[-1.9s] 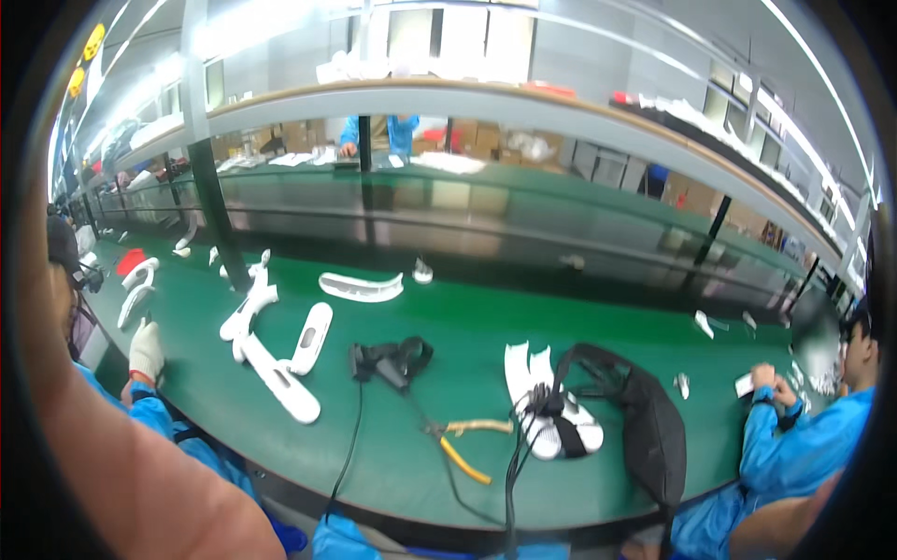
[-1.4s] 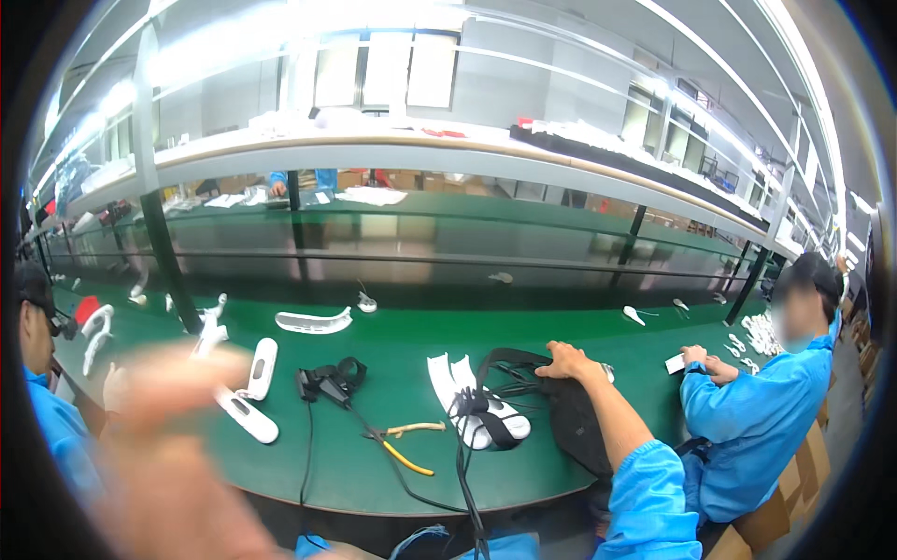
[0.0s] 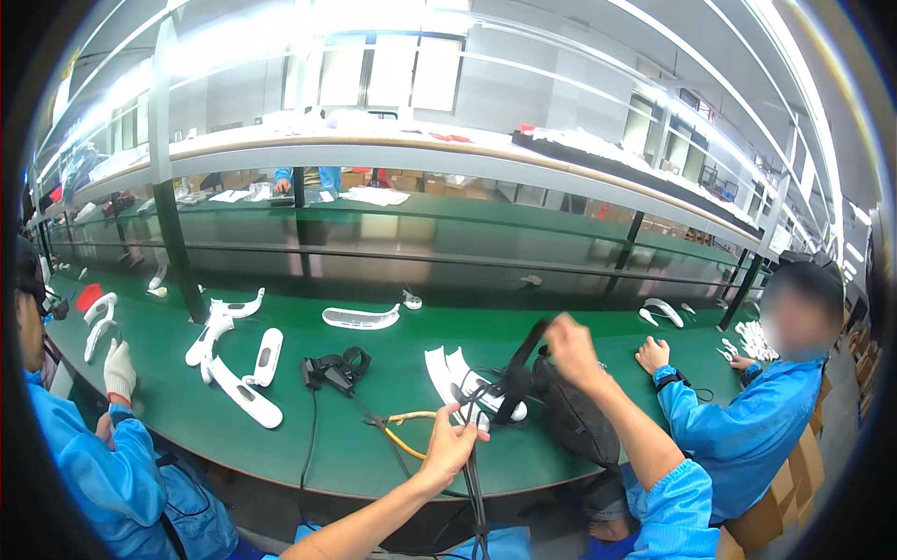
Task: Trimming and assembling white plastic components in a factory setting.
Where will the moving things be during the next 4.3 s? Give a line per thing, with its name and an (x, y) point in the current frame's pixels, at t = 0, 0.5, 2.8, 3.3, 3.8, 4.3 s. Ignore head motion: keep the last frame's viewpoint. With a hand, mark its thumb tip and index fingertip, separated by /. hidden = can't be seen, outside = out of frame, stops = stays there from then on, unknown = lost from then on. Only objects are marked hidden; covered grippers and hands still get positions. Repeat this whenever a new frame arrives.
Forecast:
black waist bag with buckle strap: (575, 413) (596, 419) hidden hidden outside outside
left hand: (476, 424)/(460, 406) (487, 459)/(460, 430) unknown
right hand: (550, 335)/(549, 334) (691, 231)/(679, 250) unknown

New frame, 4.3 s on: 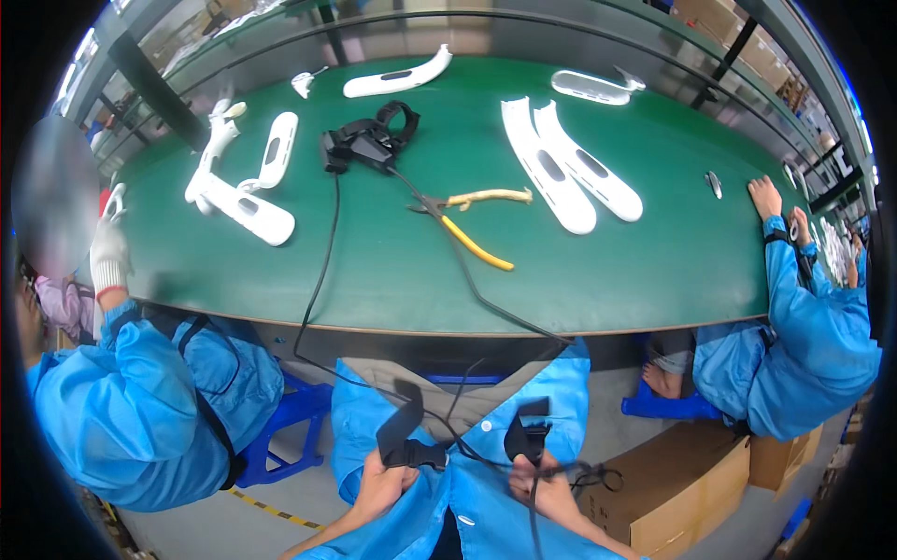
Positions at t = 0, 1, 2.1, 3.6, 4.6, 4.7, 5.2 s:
black waist bag with buckle strap: (469, 448) (460, 445) (483, 461) (468, 478) (469, 484) (466, 480) (462, 473)
left hand: (403, 448)/(403, 461) (433, 440)/(425, 426) (468, 460)/(461, 443) (433, 447)/(450, 449) (452, 458)/(467, 458) (444, 449)/(462, 461) (435, 430)/(454, 451)
right hand: (518, 462)/(515, 466) (511, 439)/(508, 463) (520, 427)/(504, 448) (489, 448)/(487, 471) (486, 455)/(487, 476) (490, 456)/(482, 475) (463, 495)/(477, 460)

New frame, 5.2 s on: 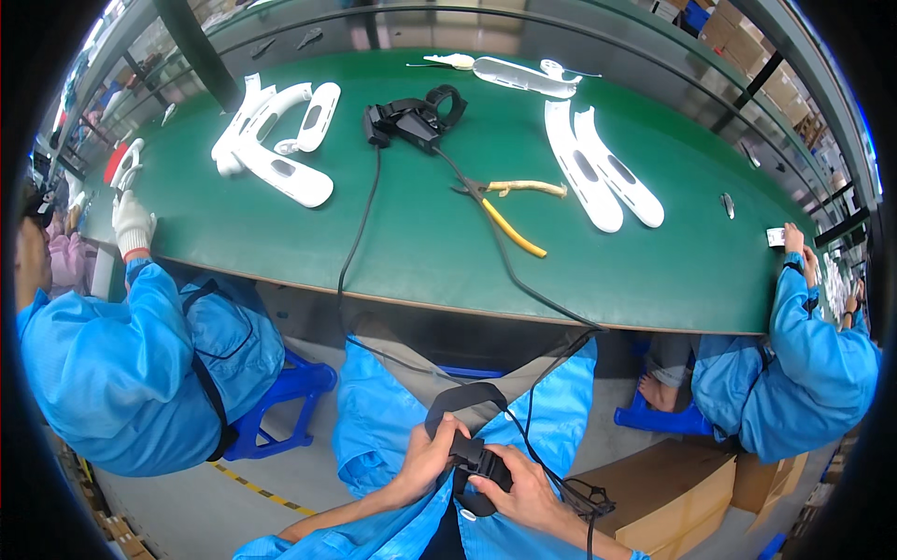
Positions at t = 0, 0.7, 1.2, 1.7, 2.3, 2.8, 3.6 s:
black waist bag with buckle strap: (472, 459) (493, 463) (499, 464) (493, 467) (492, 466) hidden hidden
left hand: (450, 413)/(467, 437) (485, 470)/(476, 446) (460, 462)/(463, 450) (471, 471)/(473, 452) (473, 456)/(484, 442) (306, 373)/(308, 370) (457, 222)/(456, 196)
right hand: (472, 481)/(488, 447) (500, 483)/(505, 454) (520, 475)/(523, 451) (509, 490)/(518, 457) (489, 484)/(493, 450) (508, 463)/(503, 456) (701, 410)/(698, 402)

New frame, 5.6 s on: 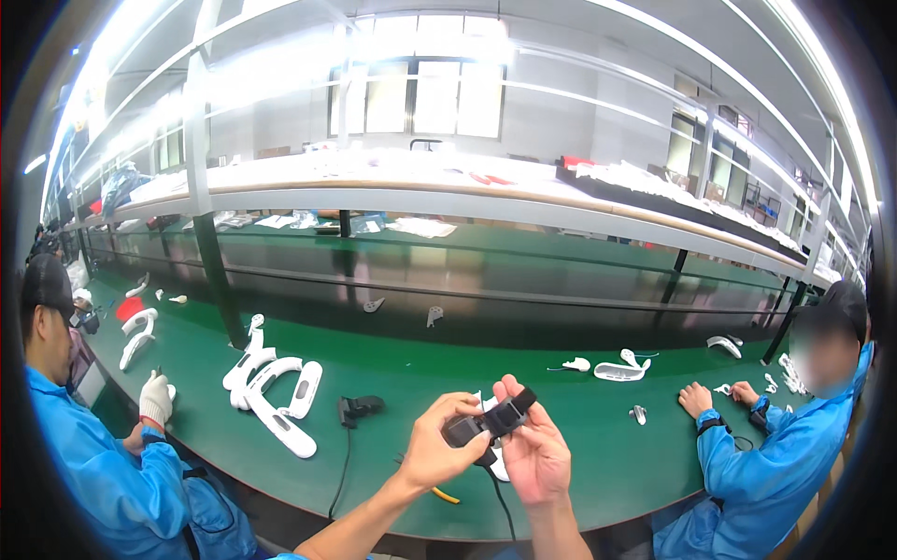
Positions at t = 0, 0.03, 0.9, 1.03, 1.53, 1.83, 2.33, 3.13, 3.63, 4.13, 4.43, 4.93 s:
left hand: (490, 438)/(482, 412) (493, 439)/(485, 409) (473, 432)/(459, 417) (474, 442)/(462, 428) (473, 454)/(461, 442) (479, 470)/(466, 455) (478, 471)/(465, 455) (495, 495)/(502, 469) (509, 473)/(507, 472) (534, 512)/(526, 514) (532, 526)/(526, 522) (364, 421)/(347, 397)
right hand: (523, 427)/(516, 384) (524, 426)/(516, 383) (476, 416)/(474, 376) (472, 413)/(475, 372) (474, 403)/(485, 368) (478, 398)/(486, 367) (480, 388)/(484, 367) (509, 373)/(497, 369) (529, 382)/(531, 370) (532, 415)/(529, 409) (536, 426)/(534, 423) (478, 479)/(475, 471)

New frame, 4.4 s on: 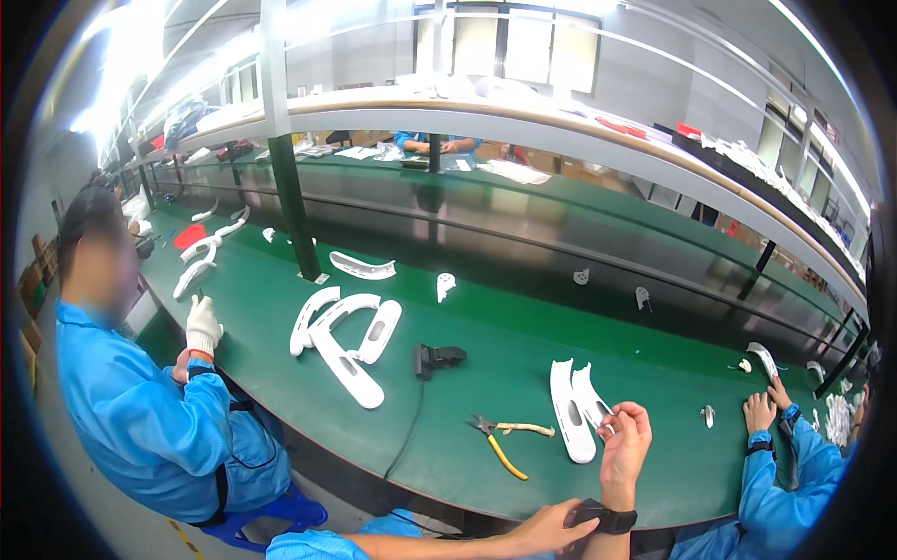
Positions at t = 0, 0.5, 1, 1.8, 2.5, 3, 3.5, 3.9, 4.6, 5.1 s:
curved white plastic shell: (591, 399) (591, 399) (591, 399) (591, 399) (591, 399) (591, 399) (591, 399) (591, 399) (613, 389) (590, 405)
left hand: (591, 518)/(585, 511) (441, 373)/(426, 345) (435, 475)/(438, 438) (425, 512)/(442, 507) (405, 506)/(443, 482) (456, 487)/(461, 449) (442, 422)/(434, 395) (537, 400)/(528, 365) (557, 370)/(553, 360) (574, 373)/(572, 366)
right hand: (625, 411)/(624, 407) (557, 460)/(555, 451) (451, 478)/(454, 451) (442, 518)/(445, 499) (465, 510)/(460, 508) (464, 523)/(466, 510) (435, 532)/(448, 527) (452, 521)/(459, 503) (603, 434)/(618, 413) (597, 452)/(610, 422)

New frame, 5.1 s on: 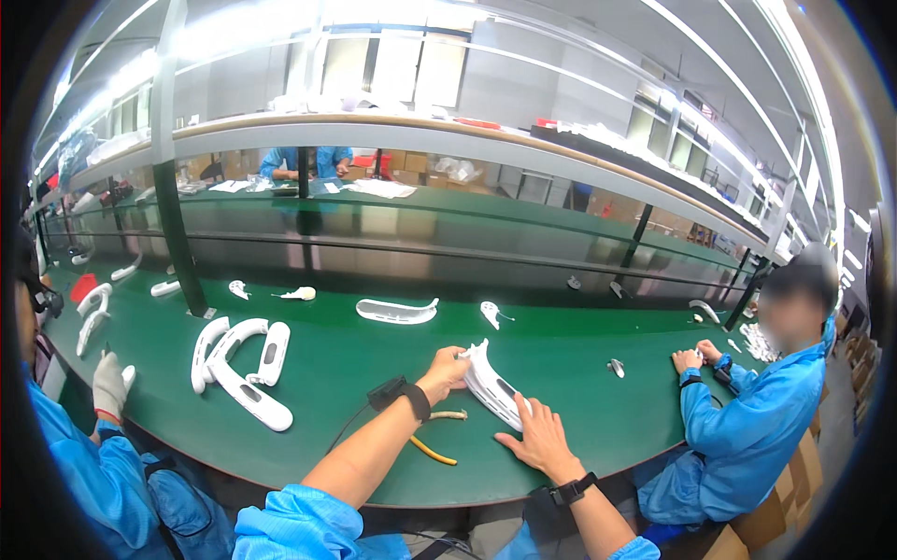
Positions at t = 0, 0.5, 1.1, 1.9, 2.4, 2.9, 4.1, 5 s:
yellow-handled cutting pliers: (432, 437) (432, 437) (417, 415) (470, 374) (468, 373) (470, 367) (461, 382) (425, 384)
curved white plastic shell: (489, 393) (545, 394) stops
curved white plastic shell: (498, 384) (552, 388) (549, 395) stops
curved white plastic shell: (397, 312) (397, 312) (397, 312) (439, 287) (447, 303) (477, 285) stops
curved white plastic shell: (165, 287) (165, 287) (165, 287) (165, 287) (165, 287) (165, 287) (165, 287) (288, 279)
left hand: (472, 359)/(469, 354) (402, 371)/(401, 351) (383, 344)/(380, 334) (416, 305)/(413, 313) (431, 322)/(429, 300) (361, 443)/(371, 440) (386, 544)/(383, 525) (276, 298)/(271, 283)
right hand: (521, 425)/(523, 394) (553, 415)/(566, 400) (425, 425)/(435, 411) (469, 377)/(457, 386) (467, 373)/(456, 381) (467, 364)/(456, 375) (475, 366)/(451, 377) (436, 379)/(416, 396)

